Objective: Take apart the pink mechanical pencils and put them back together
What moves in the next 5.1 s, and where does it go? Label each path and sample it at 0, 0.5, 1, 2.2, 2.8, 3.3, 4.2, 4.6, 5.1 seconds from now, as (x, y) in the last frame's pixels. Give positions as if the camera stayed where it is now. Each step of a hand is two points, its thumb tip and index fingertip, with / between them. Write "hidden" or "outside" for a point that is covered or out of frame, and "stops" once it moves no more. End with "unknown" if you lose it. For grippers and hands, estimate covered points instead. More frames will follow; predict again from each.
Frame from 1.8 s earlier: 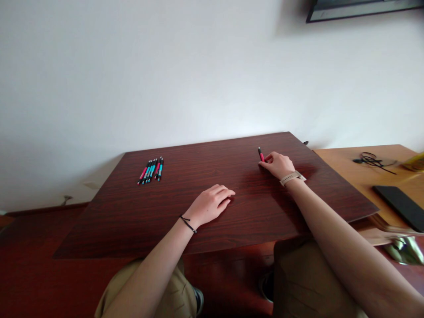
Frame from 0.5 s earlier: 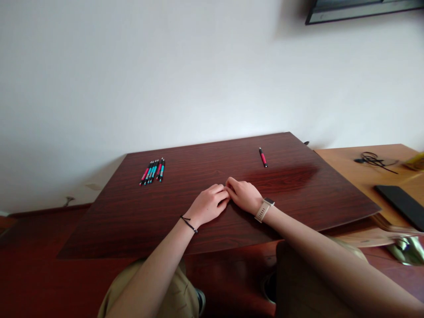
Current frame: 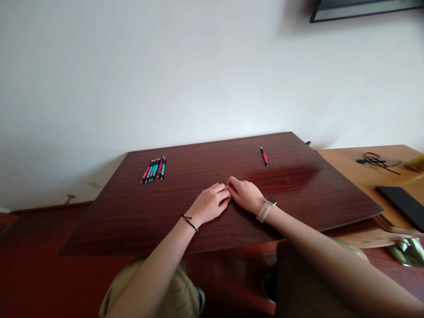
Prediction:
pink mechanical pencil (barrel): (146, 172) (146, 172) (146, 172) (147, 162) (220, 174) (221, 173) (221, 175) (221, 174) (218, 175)
left hand: (229, 198)/(230, 201) (208, 179)/(212, 182) (138, 180)/(135, 180) (138, 173)/(137, 174) (204, 176)/(204, 178) (203, 175)/(204, 177) (203, 174)/(203, 175) (204, 175)/(204, 176) (199, 174)/(201, 181)
right hand: (227, 187)/(230, 189) (226, 192)/(229, 193) (225, 193)/(230, 195) (225, 194)/(230, 196) (240, 170)/(239, 166) (239, 170)/(241, 175) (236, 170)/(234, 174) (237, 172)/(236, 172) (235, 174)/(233, 171)

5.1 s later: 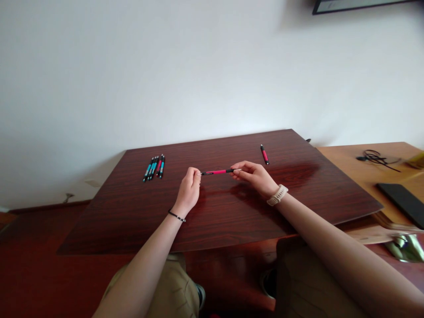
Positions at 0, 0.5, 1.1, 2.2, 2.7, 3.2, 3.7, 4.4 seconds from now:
pink mechanical pencil (barrel): (217, 172) (214, 174) (206, 172) (193, 167) (175, 177) (211, 178) stops
black pencil grip with lead tube: hidden hidden (229, 169) (240, 169) stops
left hand: (199, 172)/(200, 178) (197, 168)/(193, 185) (192, 166)/(186, 183) (184, 161)/(179, 181) (181, 163)/(177, 184) (201, 170)/(194, 185) stops
right hand: (235, 172)/(233, 169) (233, 175)/(230, 171) (235, 172)/(234, 168) (250, 170)/(249, 169) (250, 171)/(249, 168) (235, 168)/(222, 177) (235, 171)/(222, 179) (232, 172)/(246, 181)

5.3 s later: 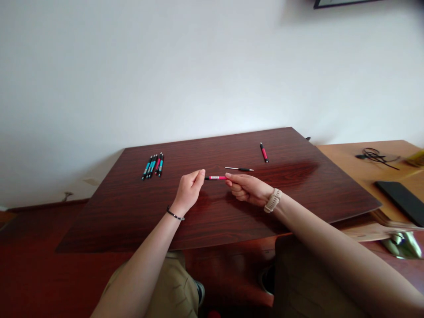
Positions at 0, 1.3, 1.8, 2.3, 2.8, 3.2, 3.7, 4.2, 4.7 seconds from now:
pink mechanical pencil (barrel): (216, 178) (214, 176) (213, 175) (218, 171) (245, 148) stops
left hand: (204, 171)/(199, 186) (204, 169)/(197, 182) (203, 167)/(194, 183) (195, 165)/(186, 180) (191, 166)/(184, 179) (192, 171)/(188, 180) (189, 176)/(190, 176) (188, 177)/(191, 174) (190, 171)/(191, 173)
right hand: (225, 174)/(231, 185) (225, 176)/(229, 186) (224, 176)/(228, 186) (229, 171)/(231, 182) (249, 154)/(253, 163) (251, 156)/(259, 167) (249, 156)/(255, 166) stops

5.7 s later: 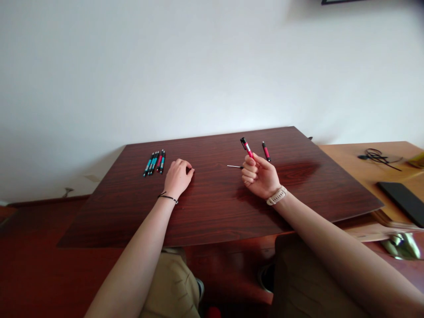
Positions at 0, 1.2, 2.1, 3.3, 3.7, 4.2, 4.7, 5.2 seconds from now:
pink mechanical pencil (barrel): (247, 148) (221, 175) (213, 170) hidden (217, 170) stops
small white pencil eraser: hidden hidden hidden hidden (216, 167) (196, 163) (201, 173) (202, 168)
left hand: (192, 169)/(192, 170) (216, 178)/(218, 176) (211, 175)/(206, 175) (229, 176)/(231, 172) (214, 167)/(214, 169) (197, 164)/(195, 162) (203, 166)/(204, 163) (203, 167)/(201, 169)
right hand: (251, 155)/(256, 164) (229, 171)/(235, 182) (237, 167)/(236, 164) (231, 172)/(232, 176) (231, 173)/(231, 172) (233, 184)/(230, 172) (232, 179)/(230, 169) (233, 177)/(231, 169)

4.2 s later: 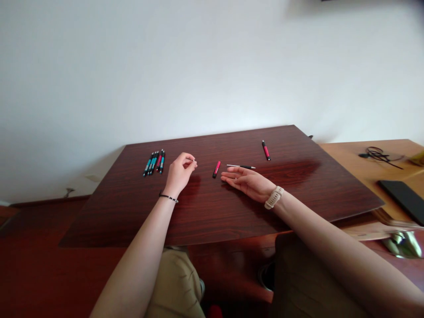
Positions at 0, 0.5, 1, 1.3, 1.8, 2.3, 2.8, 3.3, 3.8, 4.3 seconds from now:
small white pencil eraser: (195, 163) (201, 172) (202, 167) hidden hidden hidden hidden (200, 168) stops
left hand: (196, 164)/(195, 162) (202, 166)/(203, 163) (202, 167)/(201, 168) (201, 168)/(203, 170) (202, 167)/(204, 167) (202, 169)/(203, 165) (201, 169)/(205, 169) (182, 173)/(186, 164) (189, 169)/(192, 169) (193, 168)/(195, 165)
right hand: (233, 184)/(230, 171) (232, 178)/(230, 168) (233, 176)/(231, 169) (233, 180)/(230, 170) (233, 179)/(229, 169) (232, 179)/(229, 169) (233, 179)/(230, 169) (235, 171)/(231, 167) (233, 170)/(231, 170) (231, 175)/(231, 172)

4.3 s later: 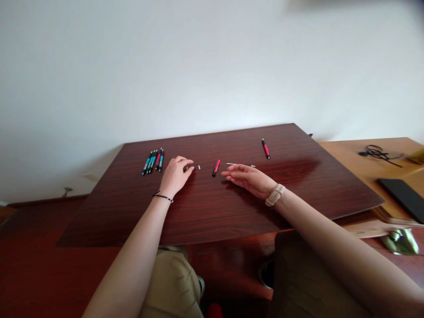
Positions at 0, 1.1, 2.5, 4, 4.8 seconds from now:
left hand: (192, 166)/(194, 164) (231, 181)/(231, 174) (208, 166)/(210, 166) (211, 170)/(213, 165) (217, 166)/(217, 165)
right hand: (231, 174)/(231, 170) (234, 169)/(229, 164) (240, 161)/(236, 157) (246, 163)/(246, 163) (243, 162)/(241, 159)

